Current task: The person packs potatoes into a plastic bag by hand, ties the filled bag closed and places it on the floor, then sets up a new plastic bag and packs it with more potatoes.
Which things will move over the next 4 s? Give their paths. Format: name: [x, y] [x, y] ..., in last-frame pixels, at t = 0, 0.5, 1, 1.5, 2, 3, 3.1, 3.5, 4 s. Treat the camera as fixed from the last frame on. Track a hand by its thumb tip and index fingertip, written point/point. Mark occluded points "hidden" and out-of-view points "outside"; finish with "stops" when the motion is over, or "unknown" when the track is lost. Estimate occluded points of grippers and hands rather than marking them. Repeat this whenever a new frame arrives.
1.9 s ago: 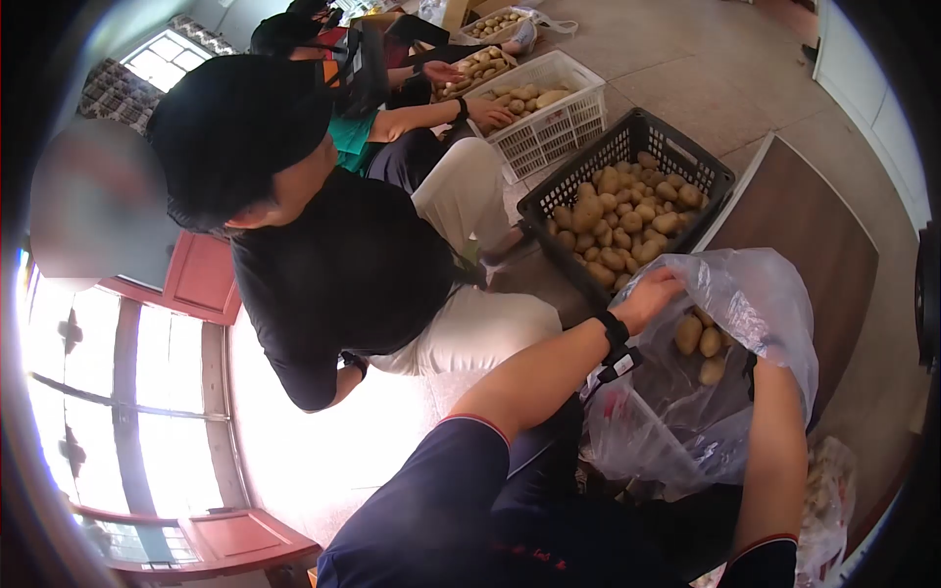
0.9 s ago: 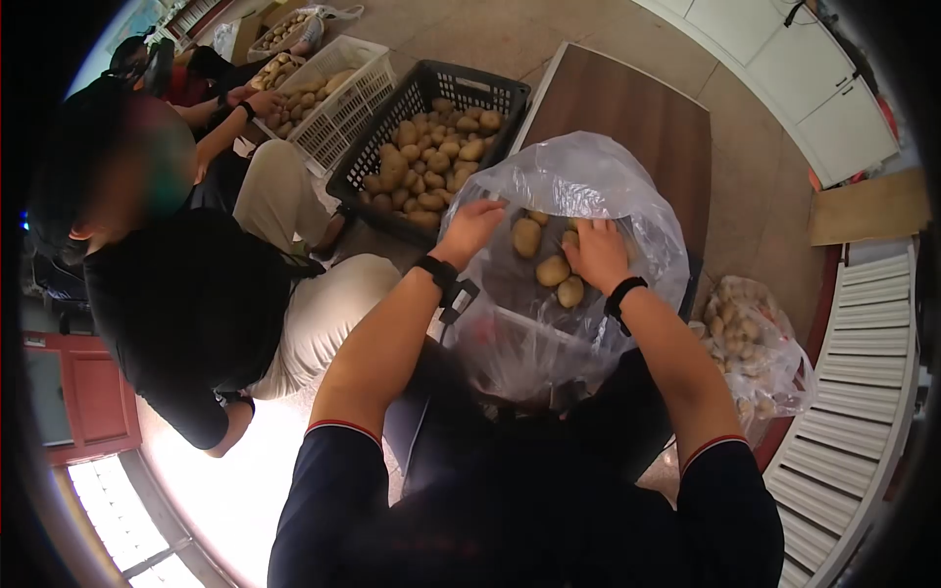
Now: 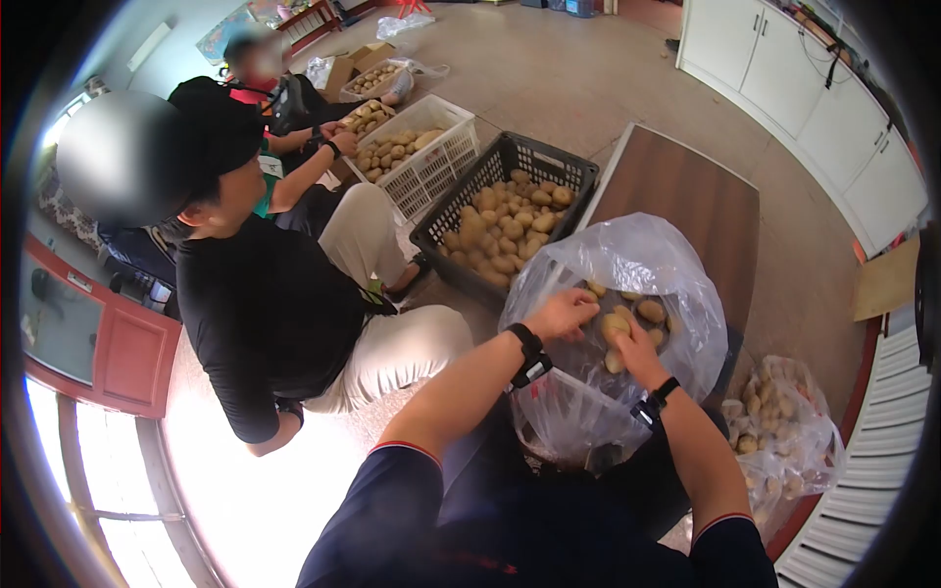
yellow oval potato: [615, 326] [589, 331] [526, 256] [498, 261] hidden hidden hidden hidden hidden
small yellow potato: [615, 360] hidden hidden hidden hidden [598, 340] [592, 342] [581, 306] [515, 268]
left hand: [598, 306]/[593, 305] [604, 313]/[600, 325] [507, 239]/[523, 245] [497, 258]/[498, 252] [483, 252]/[488, 250] [606, 319]/[600, 324] [608, 320]/[605, 329] [580, 322]/[587, 301] [510, 253]/[516, 258]
right hand: [612, 331]/[616, 322] [600, 338]/[595, 343] [611, 357]/[616, 342] [612, 364]/[617, 351] [610, 372]/[616, 354] [606, 335]/[598, 330] [604, 336]/[596, 335] [613, 330]/[606, 334] [607, 342]/[605, 342]

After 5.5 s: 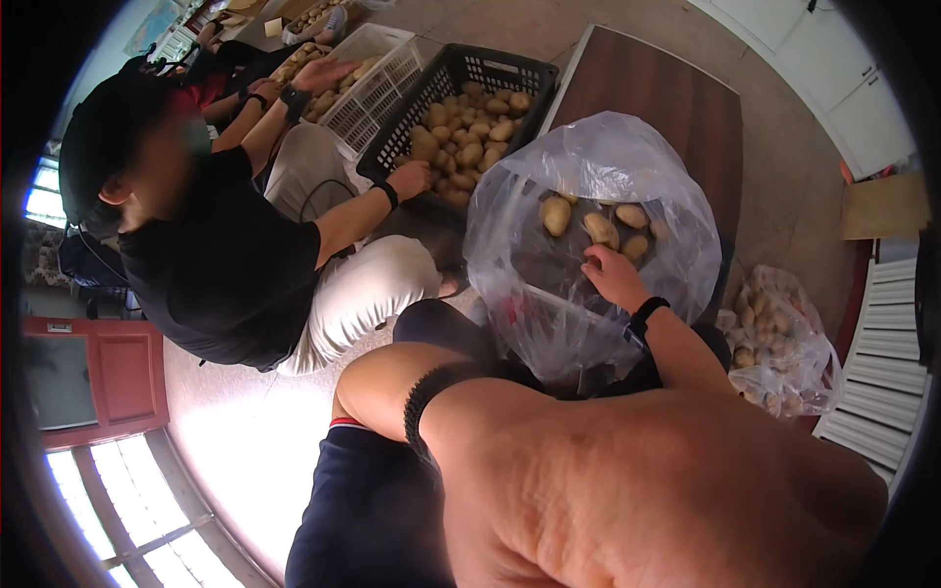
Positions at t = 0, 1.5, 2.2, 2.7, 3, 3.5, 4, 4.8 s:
long knobbly potato: [600, 229] [600, 229] [601, 228] [595, 235] [597, 241] [576, 247] [577, 246] [464, 165]
left hand: outside [739, 585]/[767, 579] [601, 251]/[646, 244] [519, 191]/[526, 191] [508, 190]/[513, 194] [574, 218]/[571, 223] [577, 217]/[574, 223] [454, 169]/[449, 160]
right hand: [585, 268]/[590, 256] [589, 269]/[593, 256] [600, 253]/[603, 225] [596, 258]/[601, 230] [597, 256]/[606, 230] [586, 258]/[573, 245] [600, 235]/[582, 244] [618, 254]/[632, 231]

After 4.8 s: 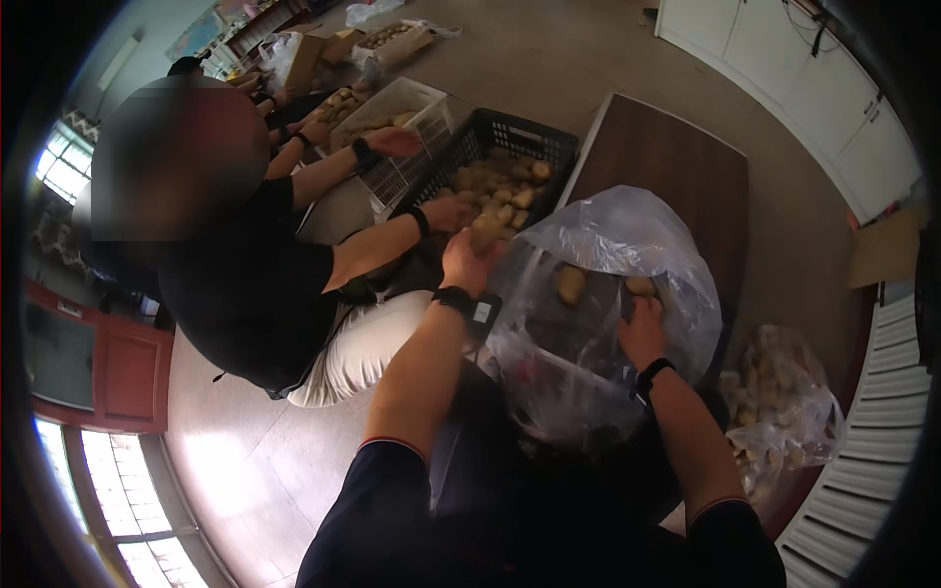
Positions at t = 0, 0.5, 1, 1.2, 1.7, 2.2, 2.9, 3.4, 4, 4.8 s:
small oval potato: hidden hidden [632, 310] [626, 307] [585, 317] [552, 257] hidden hidden hidden hidden
left hand: [478, 235]/[474, 226] [462, 229]/[463, 223] [487, 229]/[491, 226] [527, 242]/[532, 242] [595, 302]/[596, 305] [545, 244]/[551, 243] [480, 237]/[474, 223] [537, 267]/[523, 252] [541, 237]/[545, 249] [535, 229]/[541, 241]
right hand: [625, 321]/[639, 300] [626, 327]/[634, 309] [625, 319]/[630, 308] [617, 312]/[622, 298] [598, 309]/[589, 307] [641, 297]/[646, 291] [652, 283]/[661, 272] [671, 228]/[674, 221] [656, 237]/[662, 230] [648, 258]/[646, 252]

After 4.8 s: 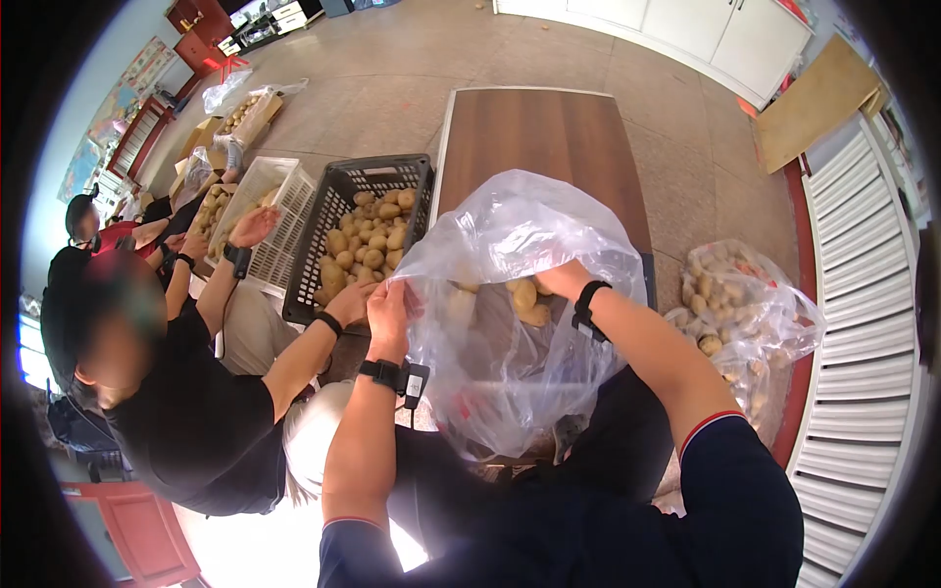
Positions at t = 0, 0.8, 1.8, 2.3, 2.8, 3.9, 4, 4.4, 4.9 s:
tan oval potato: hidden [531, 315] [531, 315] [531, 315] [531, 315] [525, 330] [526, 328] [522, 323] [483, 337]
left hand: [400, 277]/[411, 285] [393, 273]/[407, 279] [403, 275]/[414, 282] [407, 276]/[417, 282] [412, 287]/[417, 286] [386, 313]/[393, 307] [390, 317]/[399, 312] [419, 316]/[426, 314] [451, 327]/[455, 323]

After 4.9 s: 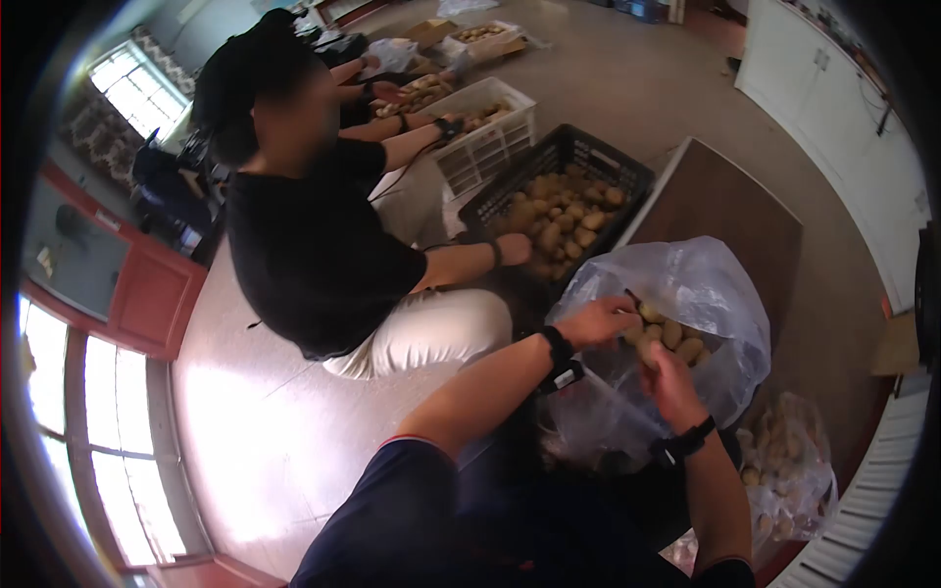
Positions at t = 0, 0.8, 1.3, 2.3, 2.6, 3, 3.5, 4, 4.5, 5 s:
tan oval potato: [641, 340] [602, 272] [560, 255] hidden hidden hidden hidden hidden hidden hidden
round yellow potato: [672, 334] hidden hidden [653, 339] [650, 337] [626, 350] [606, 283] [545, 253] [539, 251] hidden
left hand: [636, 313]/[633, 314] [597, 256]/[607, 262] [549, 242]/[560, 243] [578, 247]/[579, 241] [633, 297]/[634, 297] [651, 333]/[648, 340] [619, 262]/[627, 270] [545, 241]/[549, 241] [540, 247]/[538, 239] [576, 252]/[579, 249]
right hand: [652, 346]/[646, 352] [664, 335]/[670, 330] [660, 356]/[678, 324] [655, 350]/[671, 330] [651, 342]/[659, 333] [648, 344]/[640, 358] [669, 336]/[661, 346] [685, 348]/[701, 337] [673, 356]/[694, 336] [669, 361]/[682, 345]

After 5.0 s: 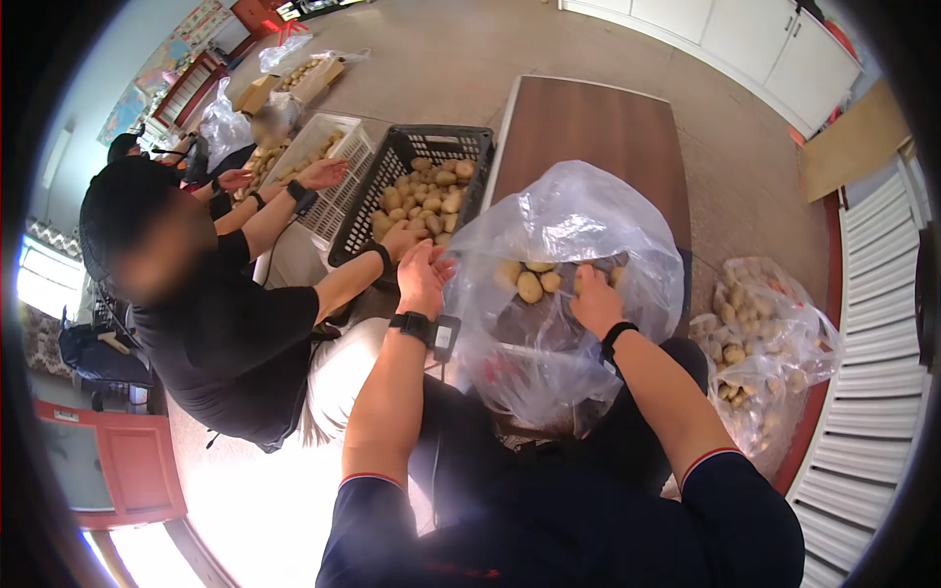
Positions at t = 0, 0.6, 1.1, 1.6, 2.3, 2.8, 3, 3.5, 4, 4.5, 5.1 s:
large yellow potato: [587, 281] [542, 289] [520, 286] [415, 250] hidden hidden hidden hidden hidden hidden hidden
small tan potato: [619, 276] [619, 276] [619, 276] hidden hidden hidden [585, 282] [544, 292] [533, 293] [447, 247] [405, 259]
left hand: [429, 246]/[433, 241] [523, 279]/[518, 279] [520, 269]/[526, 277] [411, 249]/[419, 238] [422, 268]/[413, 253] [441, 248]/[448, 244] [479, 257]/[486, 255] [535, 286]/[531, 280] [540, 292]/[542, 290] [447, 242]/[457, 238] [420, 262]/[410, 254]
right hand: [578, 298]/[583, 276] [547, 302]/[541, 277] [548, 288]/[546, 287] [599, 279]/[609, 267] [596, 284]/[598, 279] [597, 295]/[603, 282] [581, 285]/[585, 268] [554, 288]/[543, 298] [546, 294]/[543, 304] [550, 297]/[549, 304] [548, 307]/[548, 293]

